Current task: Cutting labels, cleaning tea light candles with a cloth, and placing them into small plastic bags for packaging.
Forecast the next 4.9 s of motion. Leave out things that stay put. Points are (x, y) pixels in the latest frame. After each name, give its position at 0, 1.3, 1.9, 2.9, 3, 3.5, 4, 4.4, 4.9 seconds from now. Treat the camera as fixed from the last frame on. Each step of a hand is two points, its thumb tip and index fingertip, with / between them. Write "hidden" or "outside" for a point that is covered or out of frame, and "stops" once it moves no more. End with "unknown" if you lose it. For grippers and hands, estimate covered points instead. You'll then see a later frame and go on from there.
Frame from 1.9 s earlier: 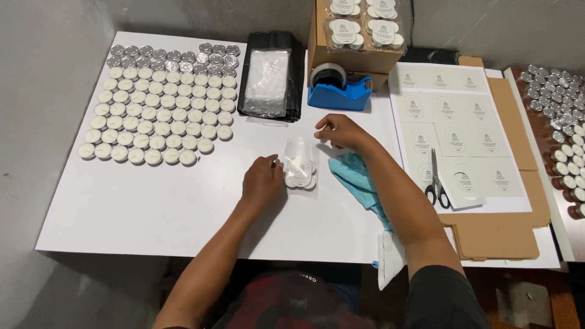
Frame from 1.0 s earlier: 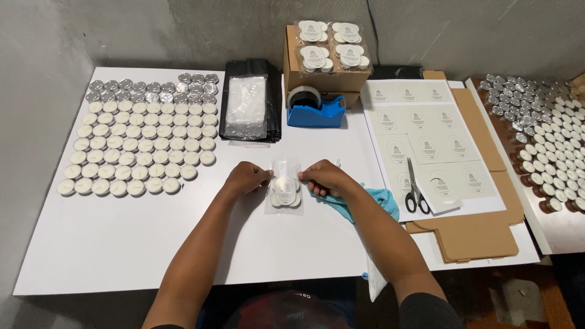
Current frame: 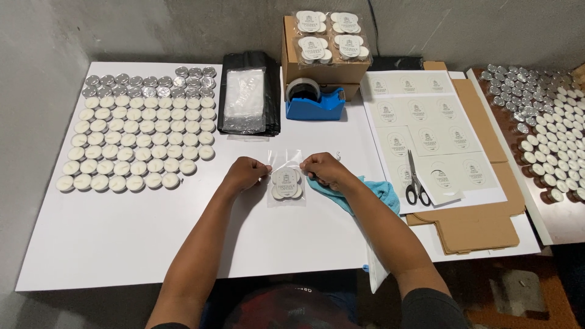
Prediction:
clear plastic bag of tea light candles: (286, 182) (285, 169) (283, 180) stops
left hand: (268, 172)/(268, 175) (267, 165)/(267, 169) (265, 195)/(264, 202) (270, 179)/(272, 167) (269, 179)/(275, 171) (268, 179)/(277, 171) (273, 177)/(277, 171) stops
right hand: (304, 167)/(303, 168) (303, 162)/(304, 164) (304, 189)/(303, 192) (301, 176)/(300, 178) (300, 176)/(300, 178) (300, 173)/(300, 178) (299, 174)/(299, 177) (353, 94)/(352, 91) (344, 91)/(343, 90)

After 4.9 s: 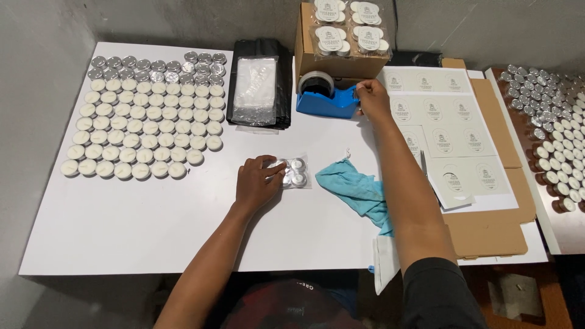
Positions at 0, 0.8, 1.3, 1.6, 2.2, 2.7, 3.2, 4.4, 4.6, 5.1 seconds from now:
right hand: (359, 85)/(357, 85) (347, 93)/(347, 97) (355, 92)/(356, 96) (360, 92)/(360, 97) (360, 95)/(358, 99) (360, 95)/(358, 99) (361, 99)/(360, 98) (309, 151)/(306, 151) (299, 157)/(297, 158) (297, 167)/(285, 159)

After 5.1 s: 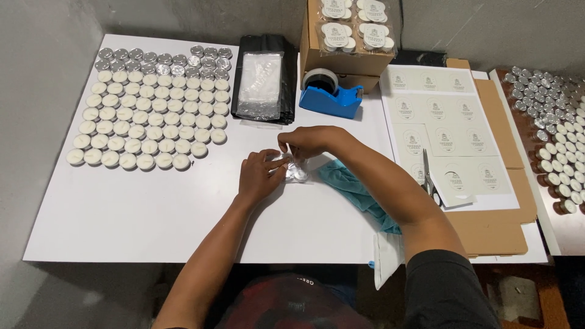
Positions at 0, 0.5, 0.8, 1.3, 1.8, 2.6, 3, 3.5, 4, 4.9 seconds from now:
clear plastic bag of tea light candles: (292, 168) (293, 168) (293, 169) (294, 169) (295, 169) (297, 170) (294, 168) (292, 164) (292, 155) (297, 153)
left hand: (282, 168)/(288, 161) (282, 168)/(287, 163) (282, 168)/(286, 163) (282, 168)/(285, 163) (281, 168)/(288, 162) (284, 166)/(288, 161) (283, 164)/(288, 160) (279, 158)/(287, 158) (275, 162)/(279, 162) (288, 153)/(287, 149)
right hand: (300, 162)/(288, 154) (295, 161)/(278, 148) (297, 159)/(281, 147) (297, 160)/(282, 145) (294, 170)/(289, 144) (304, 192)/(297, 165) (303, 177)/(294, 168) (302, 174)/(297, 162) (306, 148)/(300, 143) (306, 153)/(307, 138)

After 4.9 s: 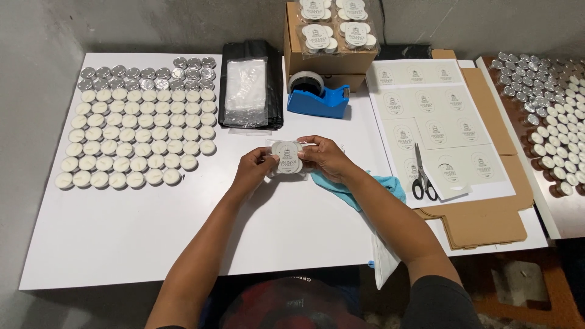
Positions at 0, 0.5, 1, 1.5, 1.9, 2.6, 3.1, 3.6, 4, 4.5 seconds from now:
clear plastic bag of tea light candles: (287, 157) (284, 158) (282, 156) (283, 157) (283, 158) (285, 154) (304, 144) (355, 116) (351, 110) (348, 108)
blue tape dispenser: (318, 100) (317, 100) (317, 102) (311, 104) (304, 101) stops
left hand: (278, 158)/(277, 154) (272, 159)/(272, 155) (269, 158)/(270, 154) (272, 157)/(272, 154) (274, 157)/(274, 154) (273, 154)/(273, 151) (294, 144)/(289, 141) (283, 175)/(281, 165) (251, 190)/(249, 179) (251, 190)/(250, 179)
right hand: (295, 156)/(295, 141) (338, 120)/(356, 92) (332, 120)/(342, 91) (329, 123)/(335, 95) (326, 113)/(331, 88) (326, 118)/(322, 111) (311, 147)/(312, 144) (363, 120)/(365, 117) (361, 112)/(364, 109) (357, 112)/(364, 105)

